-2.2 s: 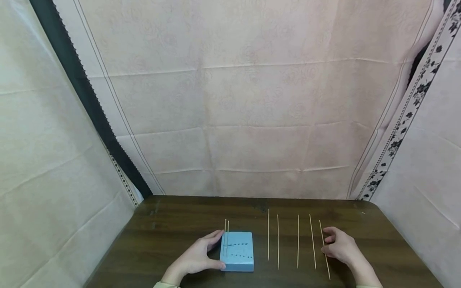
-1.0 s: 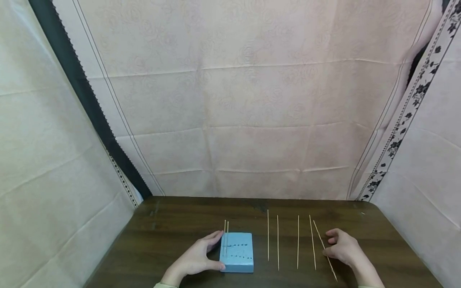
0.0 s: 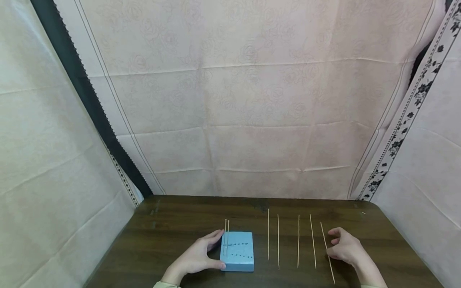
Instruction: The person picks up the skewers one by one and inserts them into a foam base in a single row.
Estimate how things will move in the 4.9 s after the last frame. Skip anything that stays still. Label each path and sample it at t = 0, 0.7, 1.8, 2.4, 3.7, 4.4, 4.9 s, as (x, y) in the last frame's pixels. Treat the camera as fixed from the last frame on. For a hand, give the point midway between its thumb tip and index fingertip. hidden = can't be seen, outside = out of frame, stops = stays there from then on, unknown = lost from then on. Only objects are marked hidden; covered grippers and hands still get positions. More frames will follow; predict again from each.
thin wooden skewer: (328, 253) (328, 254) (319, 231) (290, 218) (241, 226) (237, 228) (236, 234)
right hand: (327, 243) (327, 245) (309, 227) (282, 219) (233, 236) (230, 240) (229, 247)

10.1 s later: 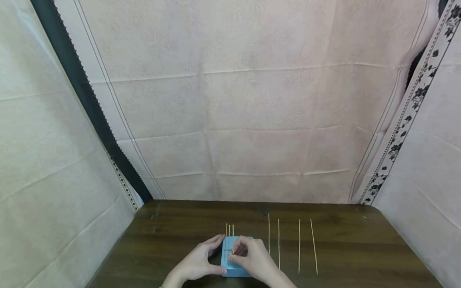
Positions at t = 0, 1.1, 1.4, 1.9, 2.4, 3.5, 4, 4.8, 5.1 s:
right hand: (229, 256) (249, 243) (274, 238) (301, 237) (310, 237) (309, 241) (311, 242) (317, 239) (317, 236)

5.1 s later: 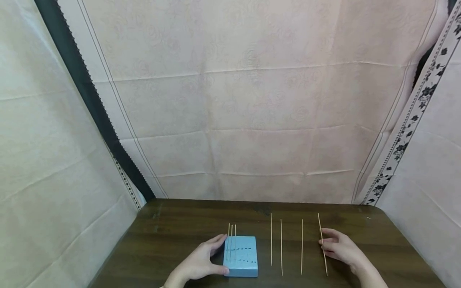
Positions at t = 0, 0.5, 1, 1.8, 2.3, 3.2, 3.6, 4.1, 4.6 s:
thin wooden skewer: (323, 244) (323, 242) (320, 238) (315, 226) (308, 219) (252, 226) (246, 233) (246, 233) (243, 236)
right hand: (320, 237) (320, 234) (316, 233) (311, 224) (302, 220) (246, 230) (240, 236) (239, 238) (238, 240)

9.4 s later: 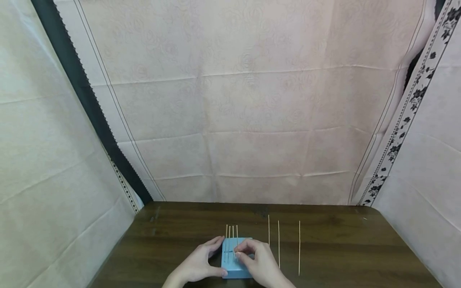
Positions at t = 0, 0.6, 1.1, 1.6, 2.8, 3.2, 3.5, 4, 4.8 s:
right hand: (233, 253) (233, 253) (233, 252) (233, 253) (233, 253) (233, 252) (242, 248) (273, 239) (293, 239)

